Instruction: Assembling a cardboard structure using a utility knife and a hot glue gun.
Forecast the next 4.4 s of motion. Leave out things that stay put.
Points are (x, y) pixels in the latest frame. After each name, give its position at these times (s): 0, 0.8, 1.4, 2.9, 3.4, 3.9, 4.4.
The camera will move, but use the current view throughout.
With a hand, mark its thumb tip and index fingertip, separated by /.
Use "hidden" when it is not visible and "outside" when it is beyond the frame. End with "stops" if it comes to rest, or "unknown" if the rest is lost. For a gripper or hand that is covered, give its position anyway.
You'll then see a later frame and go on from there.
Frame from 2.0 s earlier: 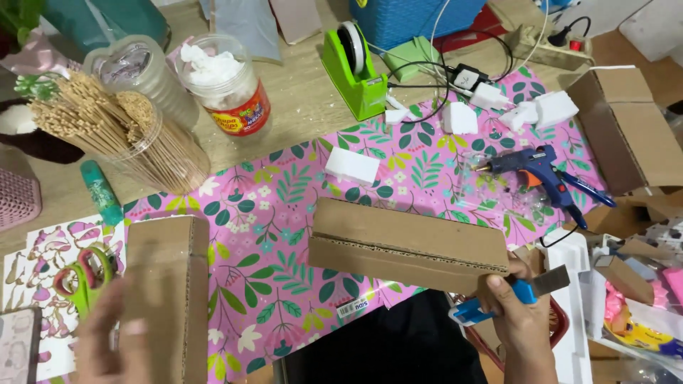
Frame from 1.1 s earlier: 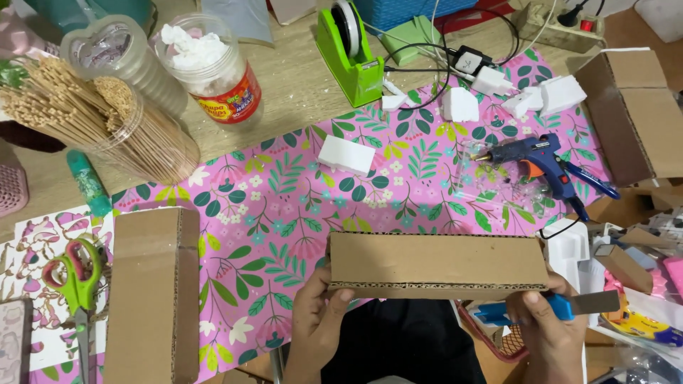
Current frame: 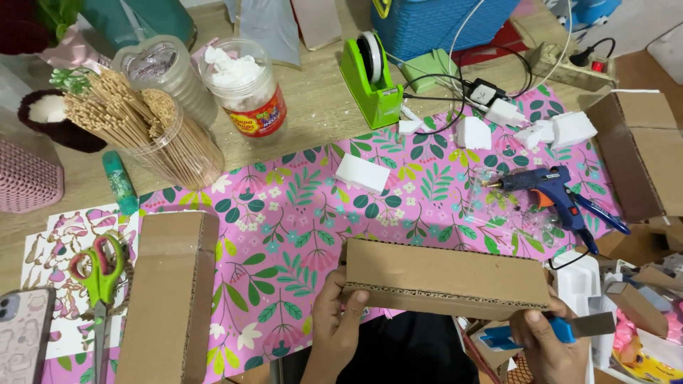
folded cardboard with ABC Kopi Mocca print: (446, 277) (432, 274) (433, 278) (446, 280) (453, 295) (459, 296) (459, 298)
blue utility knife: (546, 332) (538, 324) (542, 331) (553, 333) (564, 334) (569, 334) (570, 334)
left hand: (362, 291)/(368, 278) (349, 276)/(354, 273) (349, 280)/(354, 275) (359, 291)/(362, 285) (395, 328)/(409, 305) (404, 327)/(413, 304) (405, 329)/(412, 308)
right hand: (530, 312)/(529, 300) (517, 305)/(520, 310) (522, 314)/(522, 319) (534, 319)/(534, 324) (545, 317)/(542, 312) (550, 317)/(548, 313) (550, 316)/(547, 316)

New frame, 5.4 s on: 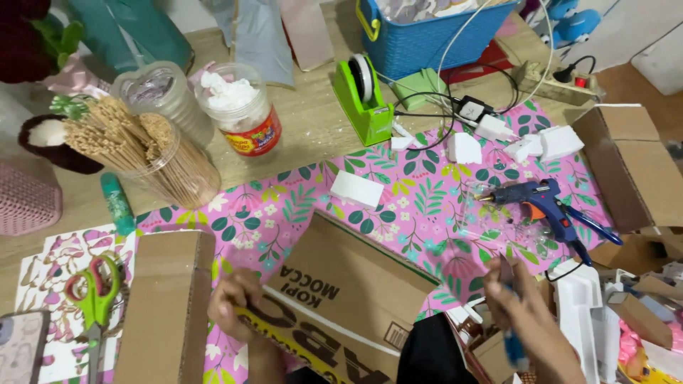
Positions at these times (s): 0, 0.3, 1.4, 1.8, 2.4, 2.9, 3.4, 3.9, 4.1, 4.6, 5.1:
folded cardboard with ABC Kopi Mocca print: (339, 299) (316, 281) (295, 269) (304, 280) (366, 300) (441, 288) (378, 286) (372, 286) (372, 285) (378, 281) (480, 238)
blue utility knife: (511, 320) (436, 200) (379, 160) stops
dark blue hot glue gun: (539, 202) (539, 202) (539, 202) (539, 202) (539, 202) (539, 202) (535, 200) (527, 201) (535, 199) (619, 223) (678, 349)
rectangular white foam block: (356, 190) (356, 190) (354, 187) (398, 195) stops
left hand: (228, 296)/(245, 304) (186, 220)/(218, 237) (167, 217)/(188, 241) (197, 205)/(216, 233) (269, 211)/(290, 232) (370, 249)/(345, 229) (326, 271)/(290, 275) (323, 276)/(286, 281) (322, 275)/(295, 272) (329, 271)/(299, 271) (413, 263)/(407, 238)
right hand: (494, 285)/(490, 269) (427, 204)/(436, 189) (355, 207)/(369, 173) (414, 224)/(419, 204) (471, 285)/(439, 275) (507, 290)/(529, 284) (547, 234)/(548, 216) (543, 220)/(549, 207) (549, 220)/(555, 207) (593, 244)/(604, 231) (627, 377)/(620, 356)

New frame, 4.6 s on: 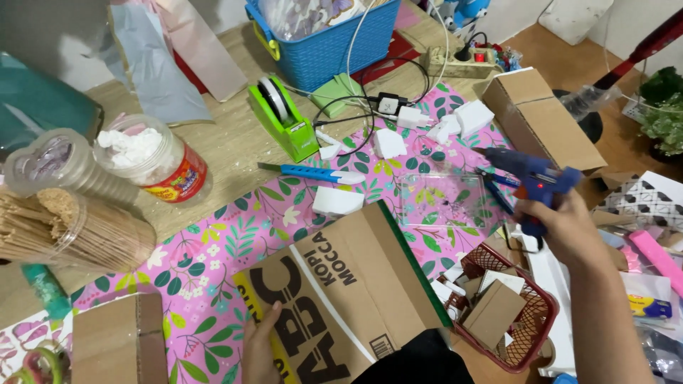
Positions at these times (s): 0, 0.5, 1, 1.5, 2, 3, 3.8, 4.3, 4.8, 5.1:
folded cardboard with ABC Kopi Mocca print: (336, 293) (408, 231) (440, 226) (420, 222) (426, 213) (427, 217) stops
dark blue hot glue gun: (536, 181) (588, 292) (473, 307) (459, 305) (441, 308) (444, 302) (446, 292) (448, 292) (448, 289) (450, 286)
left hand: (281, 300)/(257, 306) (350, 274)/(346, 248) (375, 293)/(377, 261) (364, 284)/(369, 267) (368, 293)/(365, 274) (366, 294)/(368, 273) (368, 294)/(366, 271) (370, 297)/(364, 272) stops
right hand: (519, 206)/(526, 191) (557, 328)/(549, 310) (450, 333)/(443, 304) (434, 321)/(428, 313) (423, 330)/(414, 301) (425, 331)/(420, 325) (430, 330)/(427, 328) (428, 316)/(425, 311) (428, 314)/(430, 312) (428, 311)/(429, 307)

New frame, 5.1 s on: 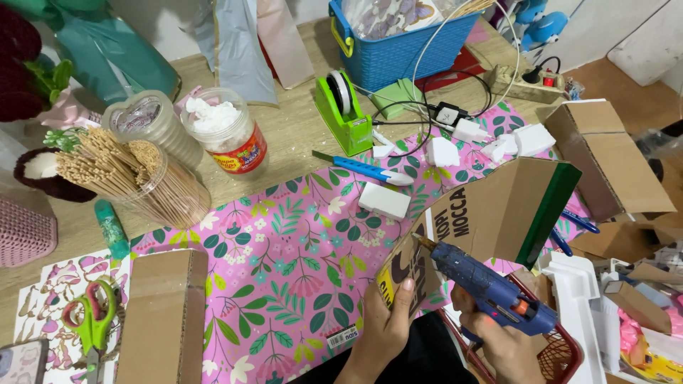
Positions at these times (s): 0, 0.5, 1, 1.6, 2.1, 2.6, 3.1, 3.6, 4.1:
folded cardboard with ABC Kopi Mocca print: (480, 221) (481, 222) (480, 223) (479, 224) (480, 225) (475, 231) (466, 239) stops
dark blue hot glue gun: (491, 289) (490, 289) (497, 283) (500, 282) (510, 279) (524, 274) (519, 270) (534, 263) (547, 255)
left hand: (409, 283)/(401, 258) (407, 285)/(404, 276) (407, 288)/(401, 274) (404, 290)/(395, 275) (407, 290)/(399, 269) (407, 296)/(390, 271) (402, 294)/(385, 271) stops
right hand: (463, 310)/(465, 306) (466, 308)/(464, 296) (471, 304)/(472, 300) (474, 298)/(487, 277) (482, 299)/(482, 289) (492, 291)/(493, 289) (492, 287)/(492, 275) (501, 281)/(501, 279) (513, 275)/(518, 277)

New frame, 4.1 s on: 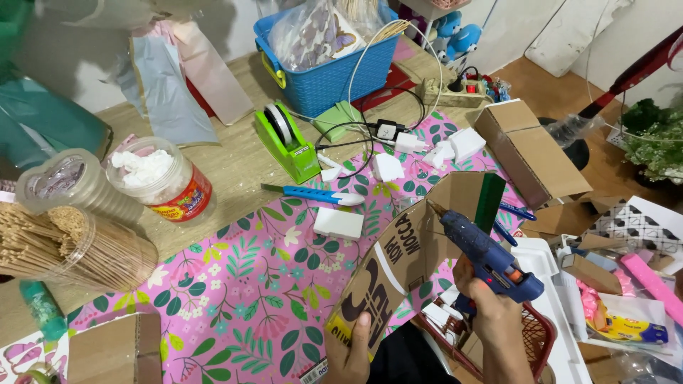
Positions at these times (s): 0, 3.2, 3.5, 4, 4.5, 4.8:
folded cardboard with ABC Kopi Mocca print: (416, 251) (401, 278) (398, 278) stops
dark blue hot glue gun: (489, 257) (514, 241) (503, 238) (504, 238) (514, 239) (511, 238)
left hand: (365, 318)/(345, 299) (372, 335)/(349, 318) (359, 327)/(339, 322) (365, 336)/(341, 328) (361, 330)/(347, 325) (360, 335)/(340, 325)
right hand: (463, 282)/(467, 283) (490, 261)/(490, 263) (484, 260)/(482, 245) (482, 261)/(483, 254) (489, 260)/(493, 256) (489, 259)/(493, 256)

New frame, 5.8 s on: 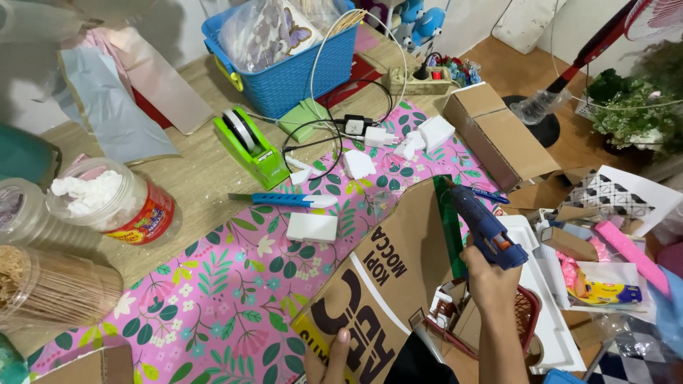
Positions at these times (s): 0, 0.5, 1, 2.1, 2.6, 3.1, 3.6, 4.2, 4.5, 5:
folded cardboard with ABC Kopi Mocca print: (381, 277) (382, 279) (383, 277) (385, 282) (334, 325) (288, 363) outside (312, 363) (306, 363) (291, 377)
dark blue hot glue gun: (488, 227) (490, 227) (490, 242) (464, 255) (507, 221) (428, 194) (411, 210) stops
rectangular white foam block: (312, 227) (312, 227) (312, 227) (312, 227) (312, 227) (312, 227) (305, 236) (330, 212) (341, 252) (297, 289)
left hand: (356, 343)/(330, 325) (349, 333)/(312, 316) (363, 345)/(338, 324) (344, 330)/(310, 323) unknown
right hand: (466, 250)/(471, 250) (470, 248)/(473, 247) (470, 267)/(468, 251) (447, 280)/(449, 283) (504, 245)/(502, 222) (437, 197)/(459, 197) (324, 232)/(334, 216) (349, 227)/(360, 209) (368, 256)/(368, 238) (330, 283)/(320, 258)

